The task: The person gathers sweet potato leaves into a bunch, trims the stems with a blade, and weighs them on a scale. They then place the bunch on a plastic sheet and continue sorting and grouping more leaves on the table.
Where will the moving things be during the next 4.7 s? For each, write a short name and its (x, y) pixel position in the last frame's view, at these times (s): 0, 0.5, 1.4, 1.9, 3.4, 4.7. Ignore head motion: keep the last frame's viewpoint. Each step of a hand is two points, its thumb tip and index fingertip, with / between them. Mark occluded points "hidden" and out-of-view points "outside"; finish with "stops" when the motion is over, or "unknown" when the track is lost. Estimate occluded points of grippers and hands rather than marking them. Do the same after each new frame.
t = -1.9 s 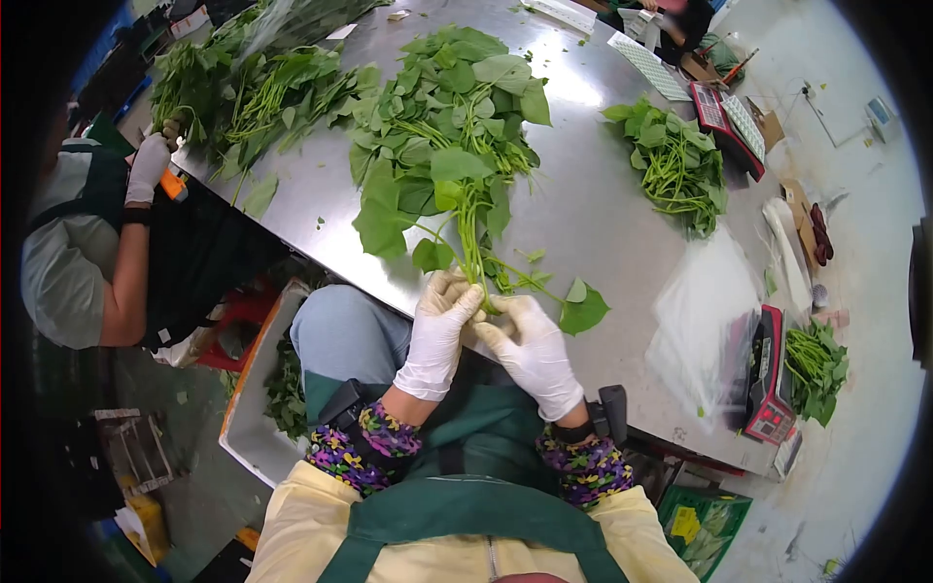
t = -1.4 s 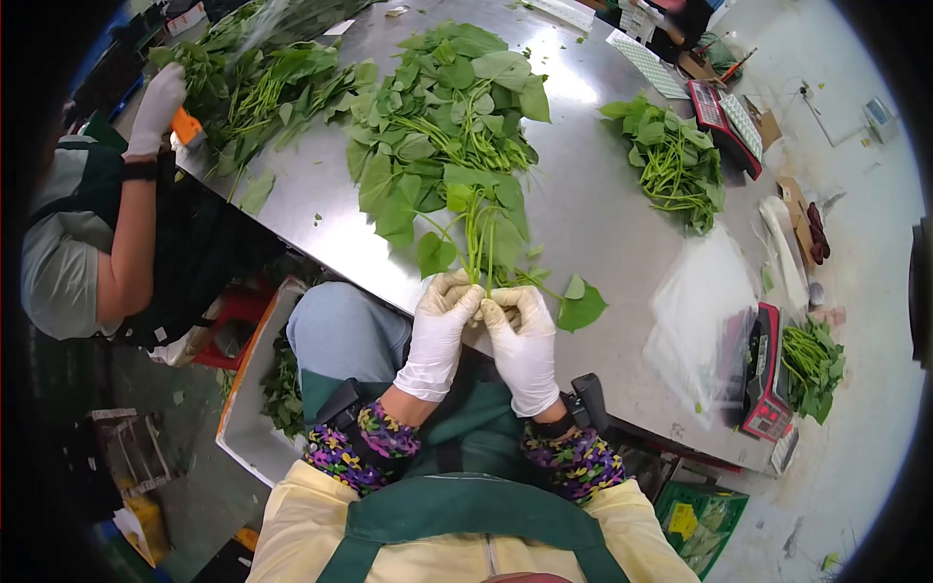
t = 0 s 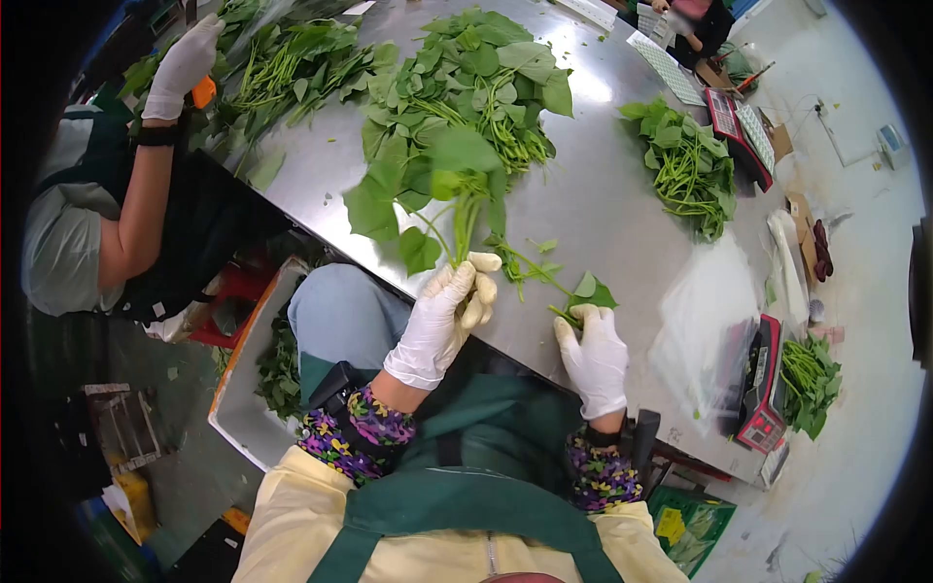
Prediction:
bunch of sweet potato leaves: (452, 197) (482, 220) (372, 185) (364, 163) (370, 159) (336, 185)
left hand: (466, 262)/(492, 264) (494, 283)/(513, 301) (383, 209)/(411, 191) (373, 189)/(397, 166) (412, 204)/(426, 204) (364, 194)/(400, 180)
right hand: (561, 324)/(577, 309) (519, 253)/(520, 235) (561, 249)/(566, 246) (481, 159)/(493, 154) (523, 228)/(493, 234) (485, 172)/(493, 177)

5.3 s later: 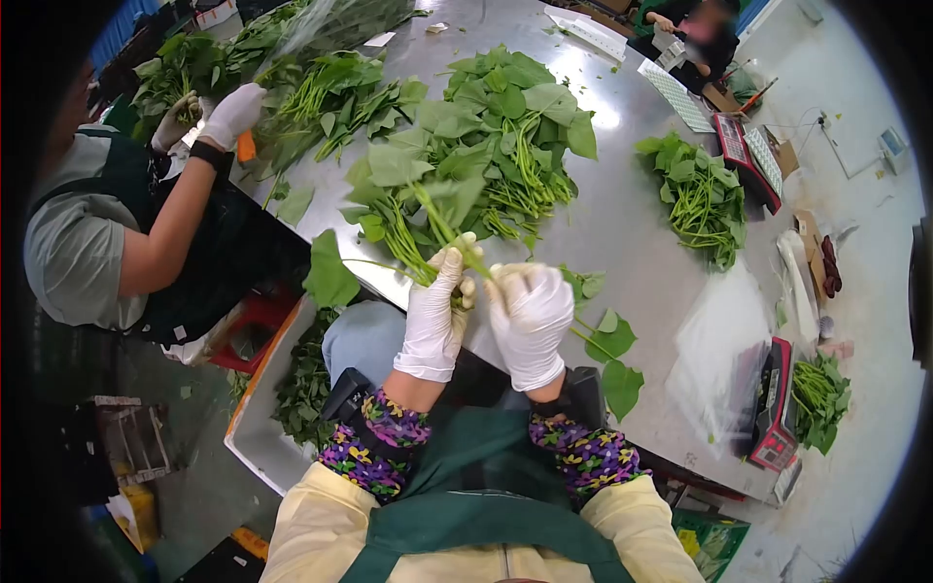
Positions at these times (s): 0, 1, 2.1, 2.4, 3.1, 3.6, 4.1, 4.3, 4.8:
bunch of sweet potato leaves: (405, 211) (451, 203) (370, 214) (377, 216) (405, 215) (457, 216) (438, 220) (431, 219) (459, 197)
left hand: (447, 249)/(463, 243) (460, 264)/(487, 262) (407, 244)/(431, 239) (421, 237)/(445, 225) (465, 255)/(476, 250) (498, 278)/(497, 273) (478, 271)/(476, 274) (479, 270)/(476, 274) (487, 276)/(487, 265)
right hand: (499, 279)/(507, 270) (500, 278)/(487, 260) (543, 222)/(548, 215) (536, 191)/(554, 180) (548, 284)/(558, 279) (503, 303)/(521, 293) (549, 272)/(535, 270) (558, 267)/(545, 264) (510, 260)/(502, 262)

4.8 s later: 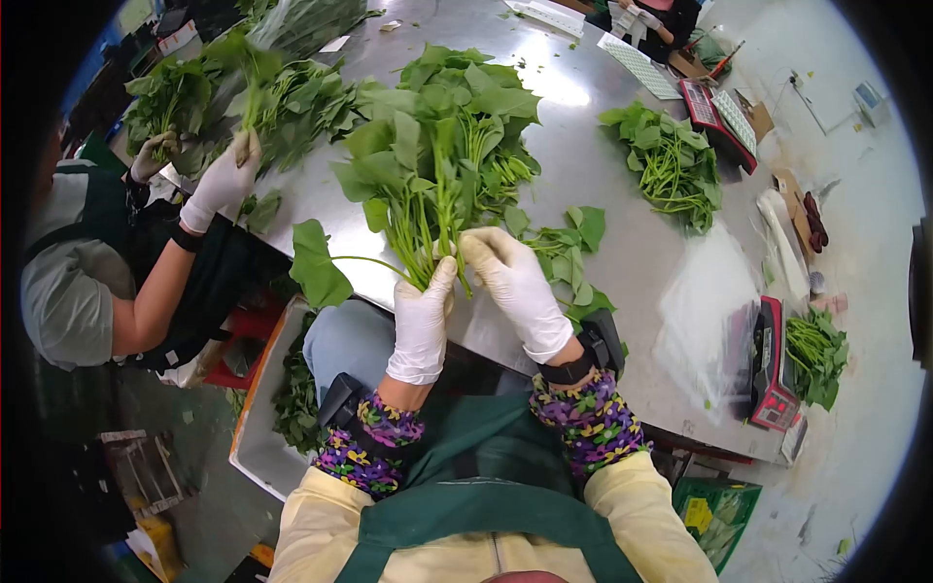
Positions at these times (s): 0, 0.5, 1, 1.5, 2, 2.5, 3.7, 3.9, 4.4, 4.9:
bunch of sweet potato leaves: (411, 187) (409, 187) (371, 190) (413, 181) (410, 191) (417, 177) (438, 194) (440, 193) (416, 198) (394, 193)
left hand: (448, 260)/(447, 250) (430, 253)/(436, 247) (416, 247)/(419, 240) (456, 261)/(449, 254) (457, 265)/(452, 252) (457, 265)/(452, 247) (466, 270)/(463, 254) (465, 270)/(461, 253) (459, 268)/(452, 249) (429, 254)/(423, 241)
right hand: (466, 242)/(462, 245) (482, 249)/(477, 254) (578, 243)/(562, 237) (476, 226)/(458, 235) (475, 240)/(473, 239) (468, 256)/(462, 219) (486, 254)/(489, 254) (486, 255)/(484, 250) (472, 254)/(471, 260) (543, 241)/(540, 239)

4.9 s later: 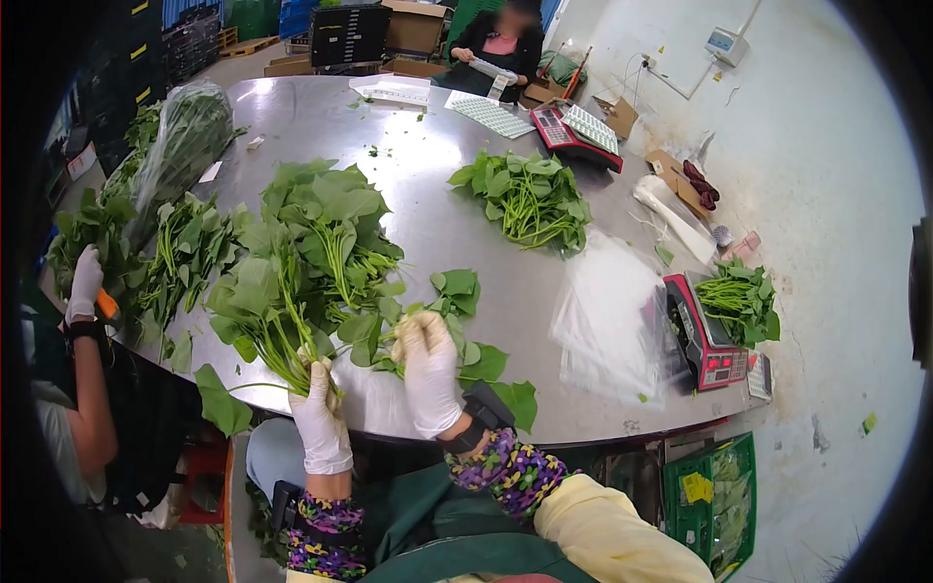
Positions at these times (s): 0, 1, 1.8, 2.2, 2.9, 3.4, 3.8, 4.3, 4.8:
bunch of sweet potato leaves: (274, 318) (275, 320) (309, 306) (281, 308) (267, 319) (219, 371) (220, 362) (246, 351) (265, 348)
left hand: (316, 363)/(310, 352) (314, 361)/(325, 344) (349, 366)/(361, 379) (301, 357)/(326, 366) (302, 365)/(326, 368) (270, 370)/(290, 369) (279, 362)/(292, 357) (312, 358)/(314, 348) (331, 366)/(333, 359)
right hand: (400, 324)/(399, 323) (356, 385)/(360, 378) (349, 348)/(359, 344) (367, 356)/(373, 344) (343, 391)/(343, 376) (366, 329)/(378, 329) (352, 308)/(367, 303) (351, 341)/(358, 335) (339, 372)/(344, 372)

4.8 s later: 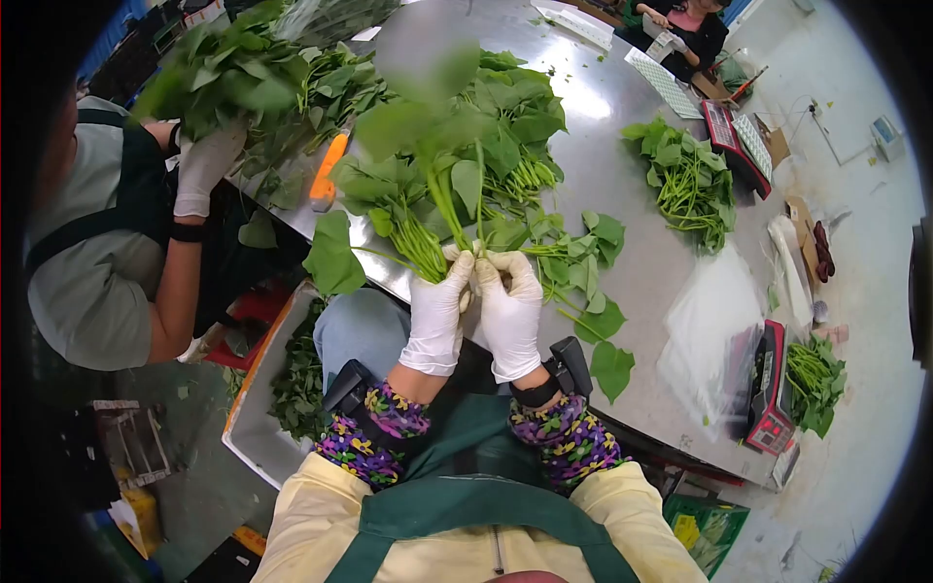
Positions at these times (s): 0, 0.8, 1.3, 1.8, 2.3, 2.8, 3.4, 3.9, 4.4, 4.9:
bunch of sweet potato leaves: (401, 211) (448, 220) (474, 231) (485, 231) (489, 212) (488, 216) (462, 201) (445, 156) (432, 145) (419, 166)
left hand: (467, 256)/(470, 250) (503, 281)/(502, 283) (519, 298)/(522, 294) (518, 298)/(520, 289) (510, 293)/(518, 286) (515, 297)/(515, 287) (488, 275)/(500, 264) (434, 223)/(465, 221) (437, 204)/(463, 210) (447, 224)/(477, 234)
right hand: (477, 266)/(480, 267) (516, 285)/(523, 288) (538, 296)/(542, 300) (531, 316)/(539, 320) (547, 293)/(539, 286) (526, 286)/(522, 288) (513, 316)/(521, 306) (558, 399)/(552, 360) (768, 526)/(715, 461) (639, 253)/(637, 223)

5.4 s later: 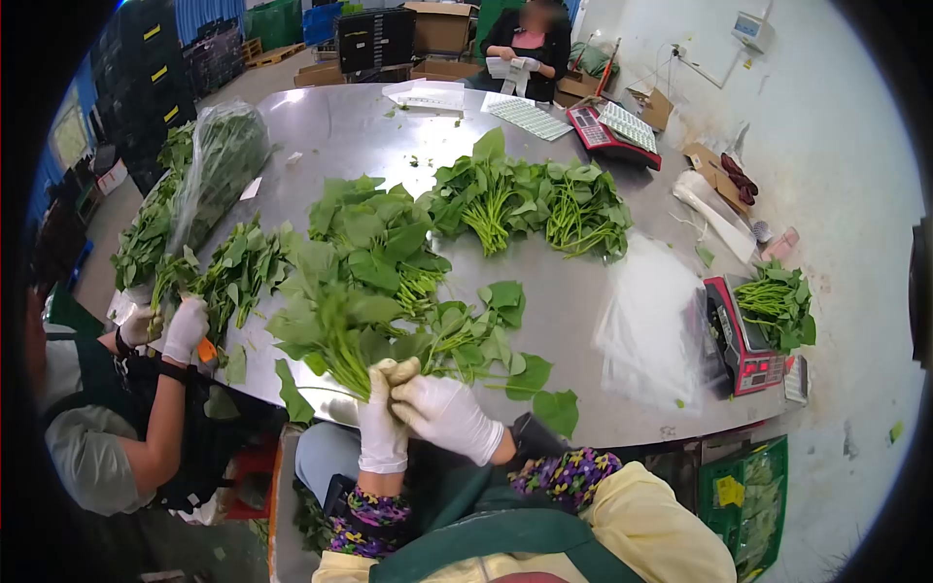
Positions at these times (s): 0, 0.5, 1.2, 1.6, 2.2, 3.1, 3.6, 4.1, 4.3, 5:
bunch of sweet potato leaves: (335, 328) (290, 348) (284, 359) (311, 342) (324, 337) (338, 331) (311, 338) (318, 344) (319, 350) (281, 363)
sweet potato leaf sprig: hidden hidden hidden (446, 285) (446, 285) (446, 285) (456, 284) (504, 217) (407, 271) (377, 281)
left hand: (372, 369)/(392, 368) (340, 365)/(354, 352) (335, 365)/(347, 356) (357, 370)/(371, 355) (367, 369)/(385, 363) (367, 370)/(385, 358) (351, 368)/(367, 369) (363, 367)/(379, 368) (371, 369)/(384, 359) (329, 369)/(342, 366)
right hand: (405, 406)/(406, 395) (416, 297)/(425, 292) (440, 300)/(433, 313) (399, 380)/(402, 379) (384, 348)/(386, 332) (406, 404)/(417, 400) (499, 274)/(496, 267) (507, 279)/(506, 280) (438, 340)/(439, 335) (407, 294)/(408, 291)

